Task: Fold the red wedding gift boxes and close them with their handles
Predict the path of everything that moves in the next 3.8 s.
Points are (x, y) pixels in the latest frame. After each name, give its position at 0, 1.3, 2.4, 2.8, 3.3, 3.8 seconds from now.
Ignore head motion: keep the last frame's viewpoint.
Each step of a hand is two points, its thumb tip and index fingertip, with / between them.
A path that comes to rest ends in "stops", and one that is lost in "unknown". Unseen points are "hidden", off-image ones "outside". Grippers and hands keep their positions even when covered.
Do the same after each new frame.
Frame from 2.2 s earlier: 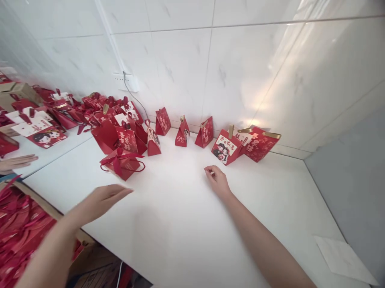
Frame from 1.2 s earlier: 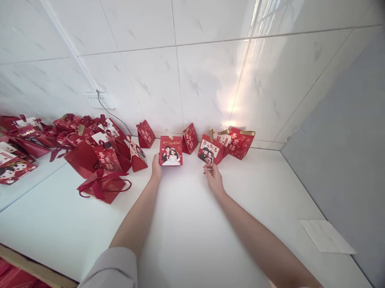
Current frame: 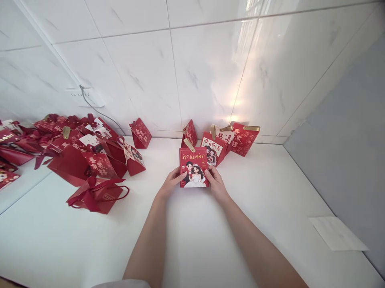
left hand: (186, 173)/(189, 167) (184, 167)/(185, 168) (184, 167)/(185, 168) (179, 166)/(179, 162) unknown
right hand: (206, 170)/(204, 170) (207, 169)/(204, 164) (212, 167)/(206, 165) (209, 169)/(204, 165) (205, 169)/(201, 162) (205, 169)/(201, 163)

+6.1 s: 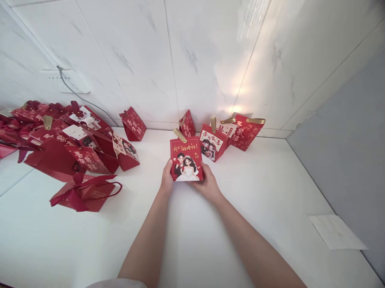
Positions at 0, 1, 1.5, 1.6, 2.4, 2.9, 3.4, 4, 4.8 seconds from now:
left hand: (173, 159)/(180, 158) (189, 172)/(184, 154) unknown
right hand: (189, 181)/(197, 159) (195, 180)/(196, 160) (198, 172)/(201, 155) (198, 172)/(200, 155) (205, 167)/(203, 168) (203, 168)/(203, 174) (197, 171)/(200, 156) (200, 169)/(197, 158) (200, 169)/(197, 157)

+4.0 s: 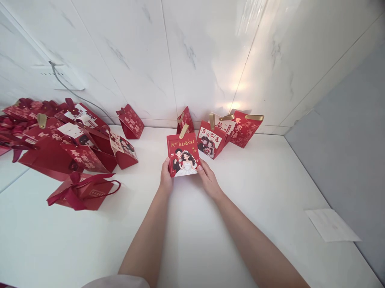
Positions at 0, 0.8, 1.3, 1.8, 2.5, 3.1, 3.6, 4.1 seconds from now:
red gift box with bride and groom and gold lettering: (183, 154) (183, 155) (183, 156) (183, 155) (190, 173) (191, 174) (191, 174) (192, 162)
left hand: (169, 157)/(178, 154) (173, 158)/(179, 152) (172, 158)/(179, 153) (172, 157)/(179, 152) (186, 168)/(185, 163) (187, 168)/(186, 164) (187, 168)/(186, 164) (199, 182)/(179, 150)
right hand: (199, 166)/(196, 155) (199, 167)/(195, 155) (198, 167)/(194, 155) (198, 167)/(198, 154) (204, 164)/(201, 146) (214, 165)/(214, 168) (212, 164)/(204, 156) (207, 169)/(198, 158)

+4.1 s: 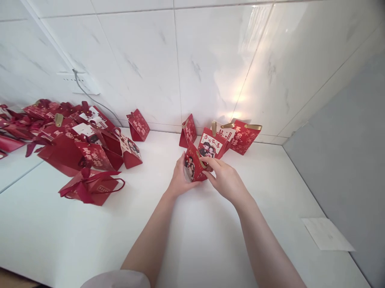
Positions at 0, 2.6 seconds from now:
red gift box with bride and groom and gold lettering: (194, 164) (197, 183)
left hand: (201, 183)/(184, 152) (13, 270)/outside
right hand: (208, 171)/(201, 160) (213, 180)/(208, 168)

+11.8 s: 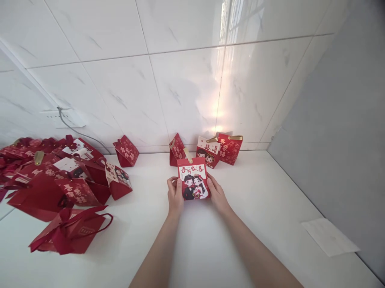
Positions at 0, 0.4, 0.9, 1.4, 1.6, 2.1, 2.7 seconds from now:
left hand: (180, 179)/(180, 180) (183, 179)/(185, 179) (183, 179)/(186, 177) (184, 179)/(188, 175) (183, 179)/(187, 177) (183, 180)/(184, 183) (183, 179)/(184, 184)
right hand: (209, 179)/(205, 172) (207, 183)/(207, 182) (209, 182)/(206, 182) (212, 178)/(207, 180) (211, 179)/(211, 186) stops

